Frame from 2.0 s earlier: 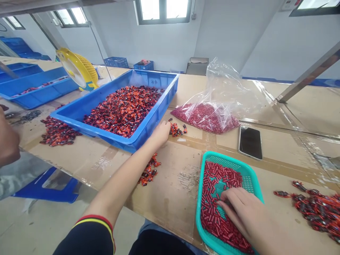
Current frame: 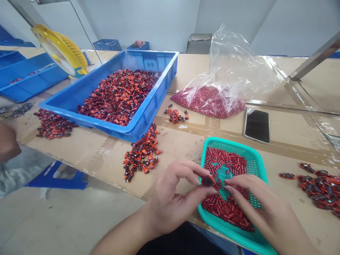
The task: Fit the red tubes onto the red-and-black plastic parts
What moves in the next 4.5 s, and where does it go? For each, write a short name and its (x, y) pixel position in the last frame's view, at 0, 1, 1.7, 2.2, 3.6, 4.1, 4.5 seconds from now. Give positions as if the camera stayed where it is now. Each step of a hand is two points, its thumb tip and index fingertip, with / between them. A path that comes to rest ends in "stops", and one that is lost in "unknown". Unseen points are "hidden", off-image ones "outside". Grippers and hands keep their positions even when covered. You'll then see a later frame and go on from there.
red-and-black plastic part: hidden hidden (201, 174) (208, 180) hidden hidden hidden
red-and-black plastic part: hidden hidden hidden hidden hidden (181, 137) (192, 169)
left hand: (212, 187)/(198, 183) (176, 114)/(173, 110) (220, 193)/(201, 175) (226, 201)/(200, 183) (177, 120)/(174, 115) (188, 142)/(186, 134) (205, 181)/(203, 165)
right hand: (233, 189)/(228, 187) (235, 195)/(228, 190) (228, 189)/(225, 188) (229, 190)/(225, 188) (230, 193)/(225, 191) (226, 190)/(222, 188) (225, 191)/(221, 188)

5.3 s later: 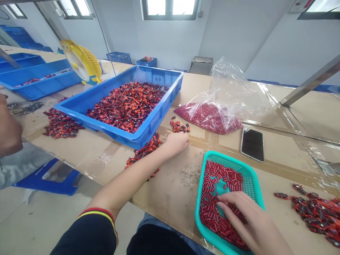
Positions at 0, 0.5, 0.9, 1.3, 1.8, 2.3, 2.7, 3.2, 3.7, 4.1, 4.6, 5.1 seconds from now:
red-and-black plastic part: hidden hidden hidden hidden (193, 164) (220, 202) hidden hidden hidden hidden hidden hidden
small red tube: hidden hidden hidden hidden (224, 197) (223, 199) hidden hidden hidden hidden hidden (236, 215)
left hand: (188, 144)/(186, 139) (165, 140)/(163, 135) (170, 136)/(169, 130) (173, 135)/(172, 130) (193, 165)/(191, 161) (212, 206)/(220, 208) (187, 153)/(188, 154) (175, 133)/(173, 127) (165, 141)/(162, 137) (165, 142)/(161, 137) (173, 139)/(172, 138) (222, 210)/(212, 198)
right hand: (223, 205)/(220, 203) (225, 206)/(221, 204) (224, 206)/(220, 203) (225, 206)/(220, 203) (232, 203)/(227, 202) (231, 204)/(228, 202) (228, 202)/(224, 201) (227, 202)/(224, 201) (226, 204)/(223, 202) (227, 205)/(222, 204) (226, 206)/(222, 203) (240, 221)/(240, 218)

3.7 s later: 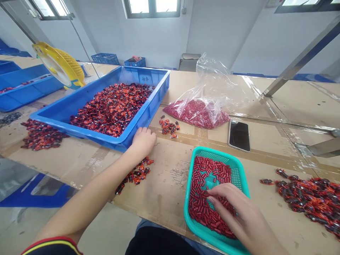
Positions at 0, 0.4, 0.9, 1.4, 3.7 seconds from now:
left hand: (156, 142)/(152, 138) (155, 143)/(151, 138) (161, 139)/(160, 139) (204, 207)/(194, 196) (147, 162)/(154, 164)
right hand: (213, 199)/(210, 197) (213, 200)/(209, 199) (213, 201)/(210, 198) (223, 215)/(221, 212) (283, 180)/(298, 187)

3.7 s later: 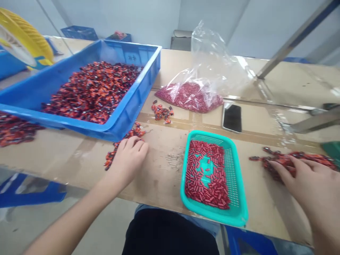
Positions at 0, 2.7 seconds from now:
left hand: (140, 150)/(148, 151) (143, 160)/(144, 158)
right hand: (271, 156)/(281, 161) (267, 163)/(276, 156)

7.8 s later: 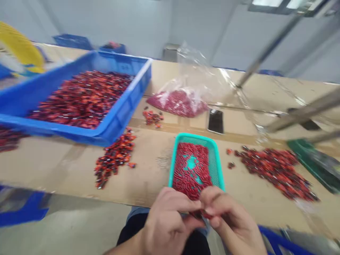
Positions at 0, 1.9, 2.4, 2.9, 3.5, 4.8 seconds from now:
red-and-black plastic part: hidden hidden (98, 189) (148, 172) (194, 188) hidden
left hand: (200, 218)/(190, 232) (109, 186)/(115, 179) (105, 181)/(102, 175) (150, 175)/(150, 169) (186, 191)/(192, 187) unknown

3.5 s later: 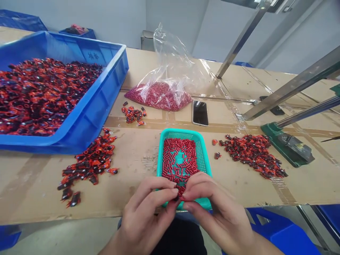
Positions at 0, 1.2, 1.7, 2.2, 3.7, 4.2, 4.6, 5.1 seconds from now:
red-and-black plastic part: (112, 171) (112, 171) (112, 171) (121, 176) hidden hidden hidden (238, 184)
red-and-black plastic part: (74, 199) (74, 199) (74, 199) (74, 199) (74, 199) (76, 201) (77, 203) (144, 197)

